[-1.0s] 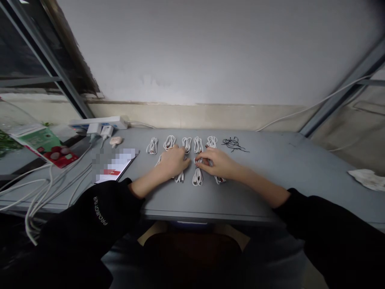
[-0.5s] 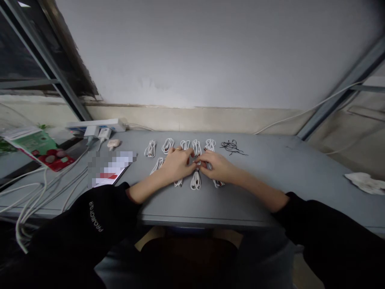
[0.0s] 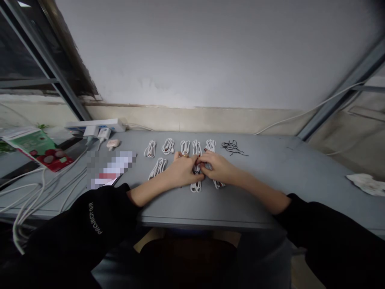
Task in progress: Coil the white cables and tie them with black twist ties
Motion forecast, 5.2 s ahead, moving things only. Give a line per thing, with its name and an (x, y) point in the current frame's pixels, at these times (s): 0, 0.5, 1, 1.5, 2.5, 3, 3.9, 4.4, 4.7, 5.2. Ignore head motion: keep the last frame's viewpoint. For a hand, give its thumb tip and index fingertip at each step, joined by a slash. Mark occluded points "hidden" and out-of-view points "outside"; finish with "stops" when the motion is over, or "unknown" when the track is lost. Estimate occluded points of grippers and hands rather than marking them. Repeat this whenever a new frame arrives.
coiled white cable: (196, 178) (194, 159) (195, 158) (195, 158) (196, 157) (196, 158) (197, 153) stops
left hand: (202, 174)/(198, 168) (197, 154)/(195, 144) (196, 150)/(198, 152) (198, 150)/(194, 152) (200, 151)/(197, 153) (201, 153)/(197, 154) (202, 157)/(198, 154) (198, 155)/(193, 153) (200, 153)/(199, 153) (199, 154)/(196, 148)
right hand: (202, 167)/(200, 171) (200, 159)/(192, 148) (199, 159)/(192, 150) (200, 158)/(195, 152) (199, 158)/(201, 157) (199, 157)/(202, 160) (201, 155)/(204, 160) (199, 155)/(202, 161) stops

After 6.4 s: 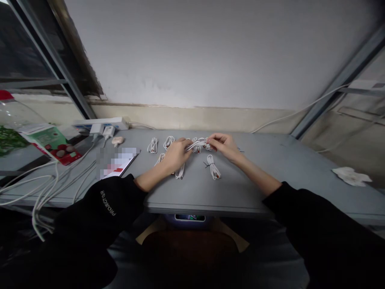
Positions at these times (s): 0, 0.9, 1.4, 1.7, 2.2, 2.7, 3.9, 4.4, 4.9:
coiled white cable: (195, 145) (193, 150) (195, 160) (204, 168) (207, 172) (205, 163) (195, 168) stops
coiled white cable: (213, 167) (213, 167) (213, 167) (213, 167) (213, 167) (222, 165) (209, 157) (203, 146) (205, 146)
black twist tie: (206, 141) (228, 140) hidden hidden hidden hidden hidden hidden hidden
black twist tie: (209, 165) (209, 165) (209, 165) hidden hidden hidden (206, 151) (201, 146) (202, 147)
left hand: (190, 148)/(193, 148) (198, 151)/(194, 141) (201, 159)/(199, 150) (206, 166)/(205, 153) (209, 177)/(214, 175) (200, 166)/(198, 171) (206, 153)/(206, 154) (201, 147)/(202, 143) (202, 147)/(202, 147)
right hand: (206, 139)/(208, 144) (230, 141)/(234, 145) (207, 150)/(213, 152) (206, 158)/(208, 159) (208, 158)/(208, 159) (210, 153)/(209, 154) (204, 141)/(203, 139) (202, 143)/(205, 151) (202, 147)/(208, 153)

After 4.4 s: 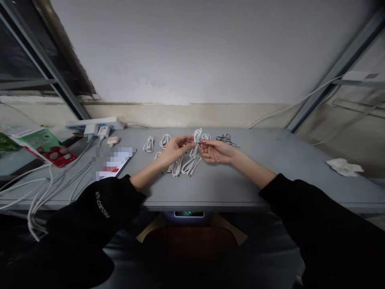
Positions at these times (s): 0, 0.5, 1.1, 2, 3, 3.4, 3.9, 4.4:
coiled white cable: (196, 143) (198, 142) (191, 150) (193, 142) (197, 142) (193, 146) (193, 152) (190, 146)
black twist tie: (197, 143) (198, 144) (197, 144) (197, 146) (196, 145) (199, 141) (212, 127) (222, 133)
left hand: (196, 144)/(198, 140) (198, 144)/(197, 144) (195, 141)/(193, 147) (195, 145)/(190, 147) (196, 145)/(193, 143) (197, 141)/(194, 146) (201, 152)/(194, 157) (194, 140)/(192, 145)
right hand: (198, 140)/(201, 148) (198, 144)/(204, 150) (199, 146)/(203, 151) (196, 145)/(199, 147) (197, 148)/(196, 145) (199, 140)/(201, 138) (215, 125)/(220, 124) (227, 133)/(226, 132)

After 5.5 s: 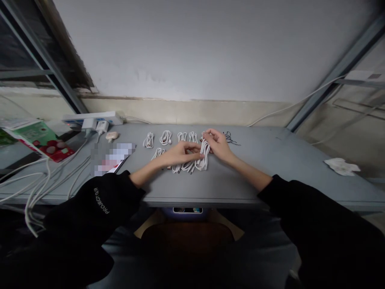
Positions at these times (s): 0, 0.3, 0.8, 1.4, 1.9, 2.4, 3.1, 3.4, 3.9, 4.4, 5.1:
coiled white cable: (203, 154) (211, 159) (208, 164) stops
left hand: (205, 155)/(204, 155) (203, 164)/(203, 156) (199, 163)/(200, 157) (195, 158)/(199, 156) (196, 149)/(198, 149) (189, 137)/(191, 135) (175, 130)/(176, 129) (177, 133)/(179, 132) (162, 126)/(163, 124) (162, 136)/(156, 135) (153, 136)/(150, 135)
right hand: (201, 131)/(204, 138) (205, 129)/(209, 135) (197, 145)/(202, 152) (198, 145)/(196, 148) (199, 144)/(194, 140) (201, 141)/(198, 141) (203, 138)/(200, 143) (204, 138)/(202, 144) (207, 136)/(204, 142) (207, 135)/(204, 141) (210, 132)/(208, 138)

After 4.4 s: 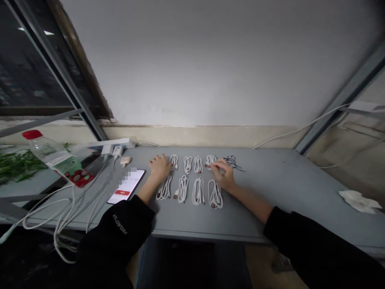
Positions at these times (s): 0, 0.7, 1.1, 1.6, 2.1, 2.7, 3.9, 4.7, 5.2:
coiled white cable: hidden hidden (157, 161) (158, 150) (164, 148) (204, 173) (192, 160) stops
left hand: (169, 161)/(164, 159) (161, 160)/(159, 159) (160, 163)/(160, 161) (158, 152)/(157, 151) (173, 147)/(171, 146) (204, 177)/(204, 177) (194, 161)/(193, 168) stops
right hand: (211, 164)/(209, 169) (215, 161)/(212, 165) (214, 160)/(211, 165) (215, 160)/(212, 164) (216, 159)/(213, 160) (207, 177)/(201, 172) (237, 164)/(236, 164) (231, 158)/(231, 157) (234, 158)/(230, 154)

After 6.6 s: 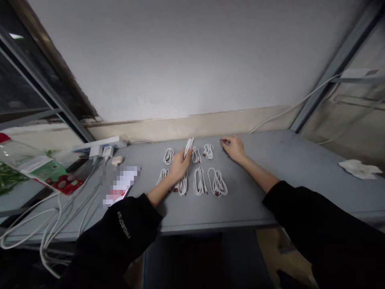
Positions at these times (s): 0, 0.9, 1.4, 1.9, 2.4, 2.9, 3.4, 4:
coiled white cable: (188, 149) (191, 154) (193, 152) (194, 153) (197, 151) (192, 155) (194, 155) (197, 152)
black twist tie: (221, 140) (197, 149) (195, 154) (194, 154) (194, 154) (192, 155) (194, 155) (198, 155)
left hand: (191, 149)/(189, 159) (194, 152)/(195, 158) (190, 149)/(191, 162) (193, 150)/(193, 163) (193, 148)/(190, 162) (192, 146)/(193, 159) (193, 146)/(194, 164) (201, 152)/(198, 159)
right hand: (222, 142)/(218, 141) (202, 149)/(197, 150) (195, 155)/(195, 156) (195, 157)/(192, 157) (195, 156)/(196, 157) (194, 158)/(195, 158) (197, 157)/(198, 161) (199, 158)/(203, 161)

